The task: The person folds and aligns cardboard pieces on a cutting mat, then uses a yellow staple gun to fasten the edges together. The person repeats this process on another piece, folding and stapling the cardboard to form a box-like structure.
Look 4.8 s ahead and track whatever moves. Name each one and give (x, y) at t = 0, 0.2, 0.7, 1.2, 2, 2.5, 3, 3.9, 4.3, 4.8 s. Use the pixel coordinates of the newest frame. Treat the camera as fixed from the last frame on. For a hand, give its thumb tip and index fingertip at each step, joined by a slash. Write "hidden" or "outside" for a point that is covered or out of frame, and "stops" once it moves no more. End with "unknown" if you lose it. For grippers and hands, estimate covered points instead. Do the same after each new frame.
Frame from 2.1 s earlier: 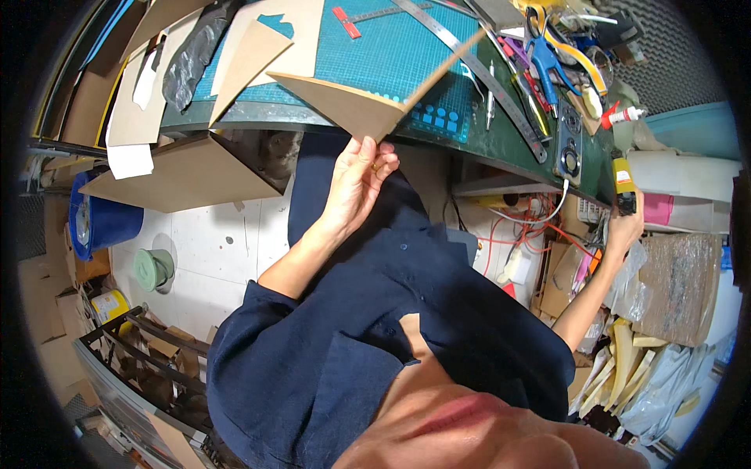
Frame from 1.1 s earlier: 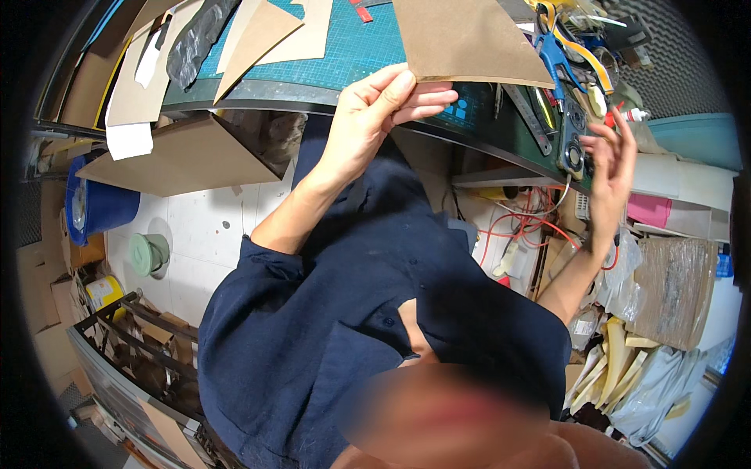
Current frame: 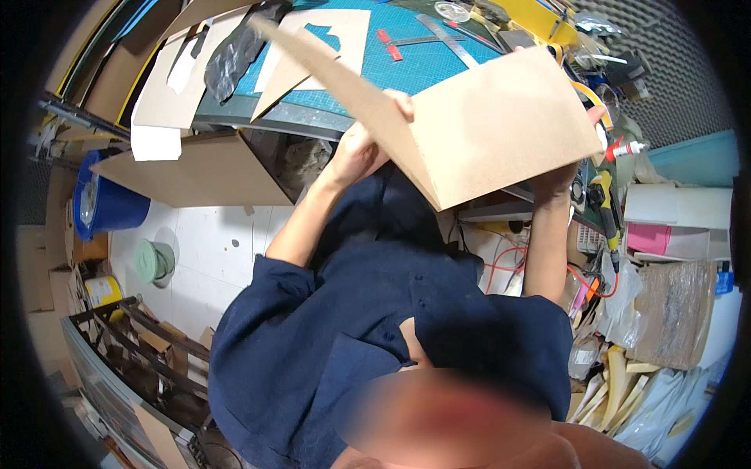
large L-shaped joined cardboard panels: (452, 141) (461, 148) (521, 139) (485, 90) (478, 80) (477, 104) (467, 116) (480, 96) (480, 96) (477, 120)
small pointed cardboard panel: (287, 75) (287, 75) (318, 54) (317, 49) (406, 113) (416, 103) (416, 119) (416, 121) (414, 121) (422, 126)
left hand: (385, 121)/(404, 113) (401, 108)/(438, 99) (316, 50)/(309, 36) (316, 67)/(291, 45) (407, 122)/(396, 74) (406, 97)/(399, 75) (405, 107)/(401, 94) (411, 120)/(405, 100) (407, 117)/(404, 97) (409, 114)/(412, 102)
right hand: (598, 119)/(538, 74) (611, 116)/(543, 78) (647, 182)/(573, 159) (495, 93)/(500, 101) (460, 95)/(468, 99) (467, 85)/(474, 89) (460, 87)/(464, 89) (443, 37)/(445, 28) (472, 6)/(474, 6) (453, 192)/(479, 150)

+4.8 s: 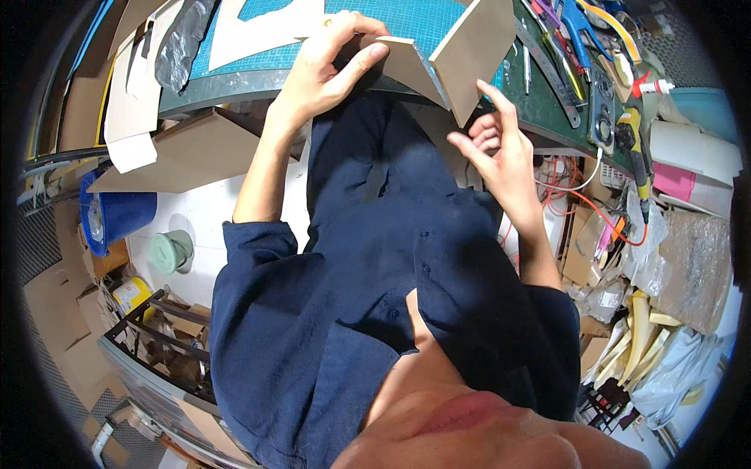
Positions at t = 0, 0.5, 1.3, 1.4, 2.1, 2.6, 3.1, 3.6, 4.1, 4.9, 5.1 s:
large L-shaped joined cardboard panels: (475, 49) (466, 56) (464, 68) (464, 69) (468, 43) (466, 52) (465, 54) (465, 47) (472, 36) (473, 62) (472, 66)
small pointed cardboard panel: (405, 64) (405, 69) (420, 79) (418, 84) (414, 78) (417, 80) (413, 79) (414, 78) (433, 87) (428, 83) (425, 83)
left hand: (385, 53)/(386, 38) (378, 64)/(376, 42) (410, 49)/(411, 26) (410, 48)/(411, 27) (407, 61)/(409, 50) (407, 54)/(408, 40) (407, 53)/(405, 37) (405, 57)/(407, 40) (427, 66)/(432, 56) (419, 63)/(420, 47) (418, 63)/(419, 46)
right hand: (458, 138)/(484, 85) (445, 123)/(471, 79) (444, 114)/(459, 103) (445, 116)/(459, 106) (445, 124)/(460, 119) (446, 121)/(461, 120) (442, 120)/(459, 119) (443, 120)/(459, 121) (459, 122)/(473, 127) (454, 121)/(471, 126) (453, 121)/(470, 126)

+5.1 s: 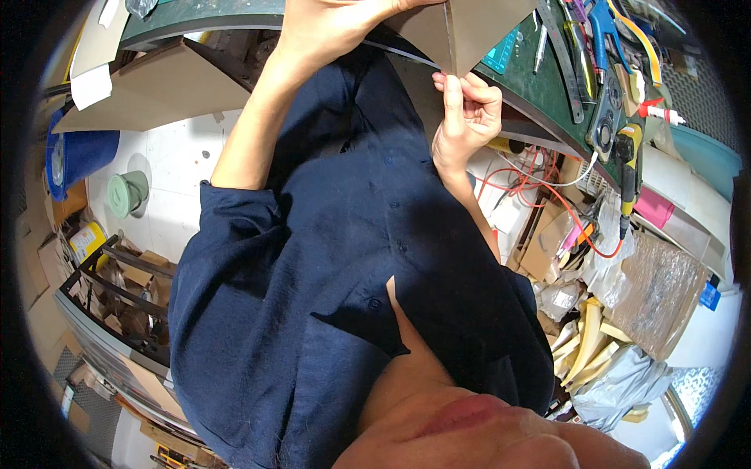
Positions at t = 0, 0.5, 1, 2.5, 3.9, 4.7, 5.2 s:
right hand: (445, 82)/(464, 91) (446, 81)/(464, 90) (446, 81)/(464, 90) (444, 22)/(477, 17) (443, 86)/(459, 82) stops

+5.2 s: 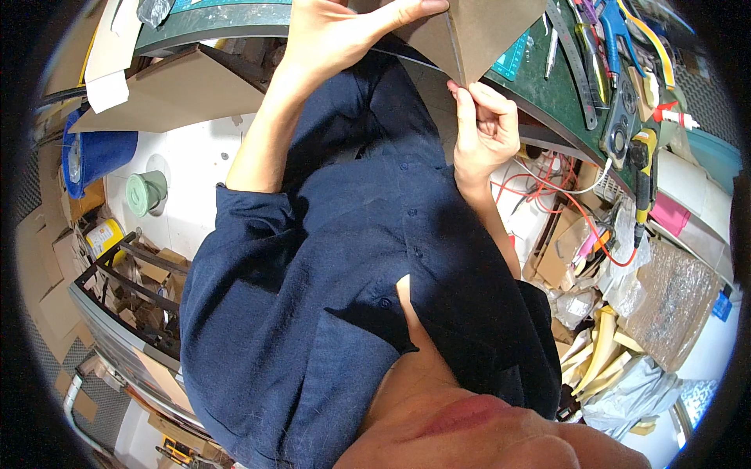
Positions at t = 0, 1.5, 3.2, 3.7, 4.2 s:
yellow and black staple gun: (643, 152) (607, 122) (584, 99) (582, 101) (603, 152)
large L-shaped joined cardboard panels: (493, 29) (488, 21) (495, 5) (497, 4) (490, 23)
small pointed cardboard panel: (432, 41) (434, 45) (434, 46) (432, 44) (418, 28)
left hand: (428, 12)/outside (432, 13)/outside (432, 12)/outside (432, 13)/outside outside
right hand: (457, 95)/(473, 89) (576, 154)/(585, 128) (542, 128)/(545, 117) (540, 127)/(546, 115) (575, 161)/(581, 133)

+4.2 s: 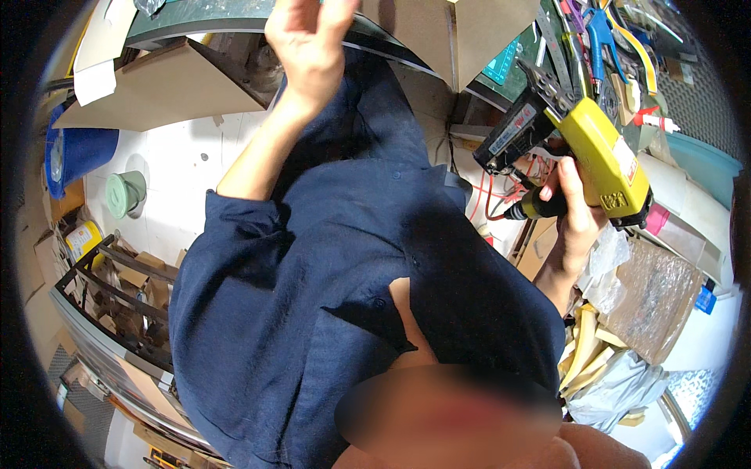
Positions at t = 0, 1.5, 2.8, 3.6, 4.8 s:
yellow and black staple gun: (589, 152) (541, 143) (535, 136) stops
large L-shaped joined cardboard panels: (490, 29) (479, 45) (475, 37) stops
small pointed cardboard panel: (420, 29) (430, 54) stops
left hand: outside (436, 83)/(444, 79) stops
right hand: (561, 161)/(566, 135) (509, 156)/(514, 143) (498, 157)/(503, 144) stops

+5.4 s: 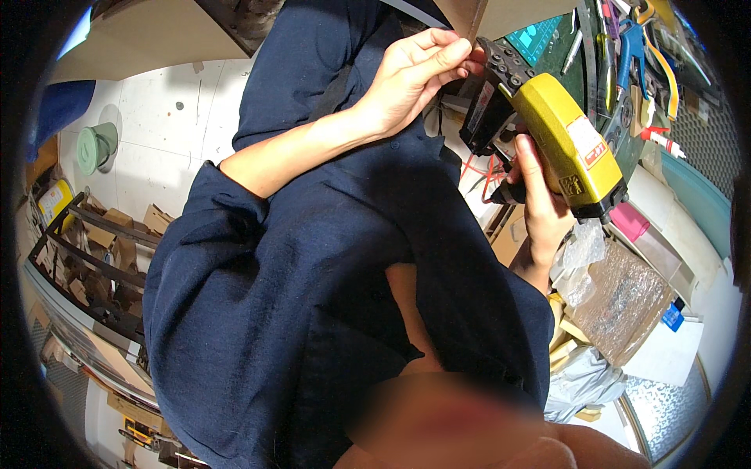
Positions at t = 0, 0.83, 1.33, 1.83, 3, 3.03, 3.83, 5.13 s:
yellow and black staple gun: (559, 134) (558, 131) (582, 138) (587, 129) (598, 113) (598, 113) (599, 112) (581, 124)
large L-shaped joined cardboard panels: (516, 12) (516, 11) outside outside outside outside outside outside
small pointed cardboard panel: (462, 14) (461, 13) outside (455, 0) outside outside outside (458, 2)
left hand: (457, 49)/(473, 48) (456, 47)/(472, 48) (449, 47)/outside outside outside outside outside outside
right hand: (512, 143)/(518, 132) (514, 142)/(517, 132) (545, 146)/(553, 120) (541, 140)/(550, 121) (548, 119)/(566, 90) (548, 119)/(566, 90) (550, 119)/(563, 89) (524, 129)/(533, 110)

